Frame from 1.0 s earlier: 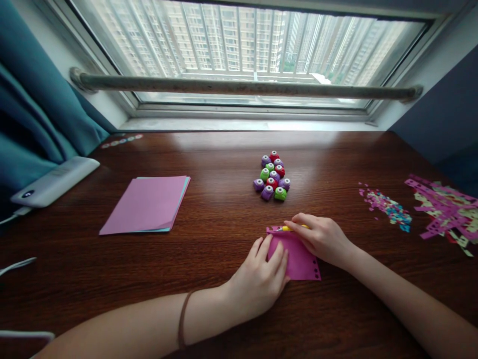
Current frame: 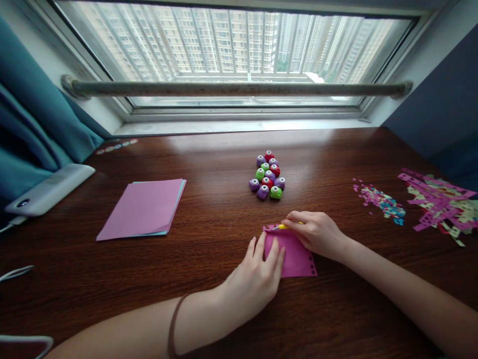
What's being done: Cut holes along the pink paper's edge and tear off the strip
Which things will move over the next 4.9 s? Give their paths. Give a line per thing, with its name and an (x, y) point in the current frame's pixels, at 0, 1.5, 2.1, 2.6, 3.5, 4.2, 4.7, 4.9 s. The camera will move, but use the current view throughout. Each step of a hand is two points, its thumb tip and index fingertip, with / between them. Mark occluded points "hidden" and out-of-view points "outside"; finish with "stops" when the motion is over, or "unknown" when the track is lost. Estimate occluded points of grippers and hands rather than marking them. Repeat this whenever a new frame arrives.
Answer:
yellow craft knife: (285, 226) (295, 228) (286, 228) (286, 229) (298, 228) (320, 226) stops
right hand: (291, 229)/(284, 227) (300, 231)/(290, 229) (290, 233)/(281, 229) (292, 233)/(283, 230) (306, 230)/(295, 229) (328, 228)/(316, 229) stops

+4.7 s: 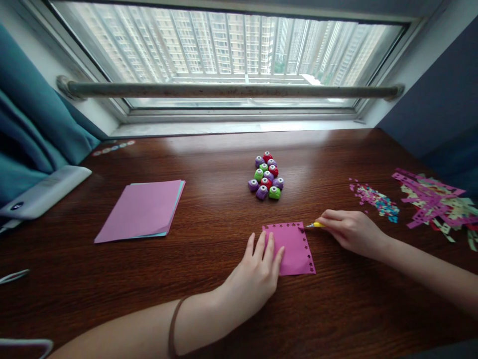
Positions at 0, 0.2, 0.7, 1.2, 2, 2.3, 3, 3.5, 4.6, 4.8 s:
magenta paper square: (289, 248) (289, 249) (289, 249) (285, 260) (288, 264) stops
yellow craft knife: (319, 225) (319, 225) (320, 225) (323, 240) (284, 237) (284, 237) (286, 234) (289, 236) stops
left hand: (276, 270)/(284, 249) (276, 270)/(284, 249) (275, 269)/(283, 250) (288, 313)/(280, 281) (282, 280)/(275, 255) (279, 278)/(274, 255) (276, 277)/(274, 258) (276, 278)/(274, 257) (278, 282)/(274, 255) (278, 282)/(274, 256)
right hand: (328, 226)/(317, 228) (328, 227)/(317, 227) (329, 227)/(318, 227) (325, 245)/(312, 239) (292, 241)/(279, 234) (291, 240)/(278, 234) (292, 237)/(280, 232) (292, 239)/(280, 234) (295, 240)/(281, 234) (296, 240)/(284, 235)

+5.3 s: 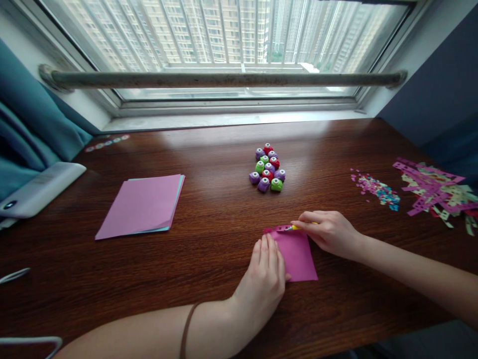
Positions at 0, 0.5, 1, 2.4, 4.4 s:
magenta paper square: (292, 254) (292, 254) (293, 254) (289, 241) (251, 225)
yellow craft knife: (297, 227) (310, 227) (325, 227) (412, 233) (445, 257)
left hand: (282, 271)/(278, 247) (282, 272)/(278, 248) (284, 270)/(277, 247) (297, 274)/(298, 251) unknown
right hand: (306, 229)/(291, 225) (317, 230)/(303, 227) (332, 229)/(317, 226) (404, 235)/(401, 221) (281, 239)/(281, 253)

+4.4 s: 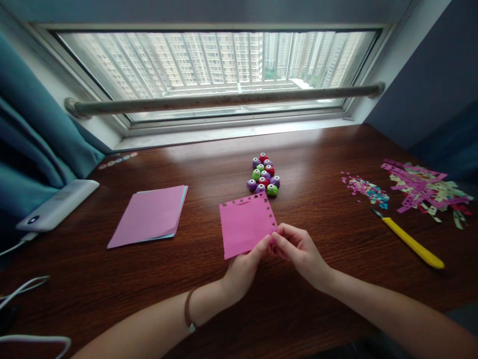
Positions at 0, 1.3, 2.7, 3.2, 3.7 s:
magenta paper square: (247, 225) (247, 228) (260, 234) (263, 241) (275, 251)
perforated pink paper strip: hidden (275, 226) (289, 211) (287, 205) (302, 220)
right hand: (273, 236)/(275, 250) (281, 233)/(280, 252) (294, 212)/(292, 231) (298, 207)/(292, 221) (302, 199)/(283, 214)

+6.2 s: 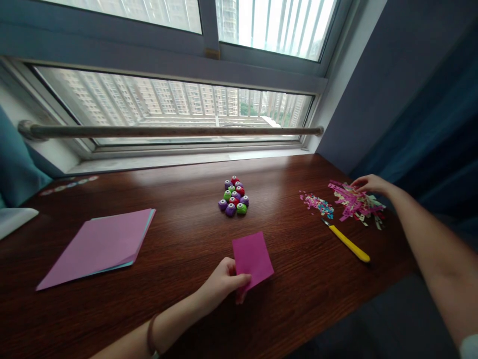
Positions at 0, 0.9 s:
magenta paper square: (253, 260) (252, 243)
right hand: (358, 189)/(357, 185) (257, 233)/(255, 219)

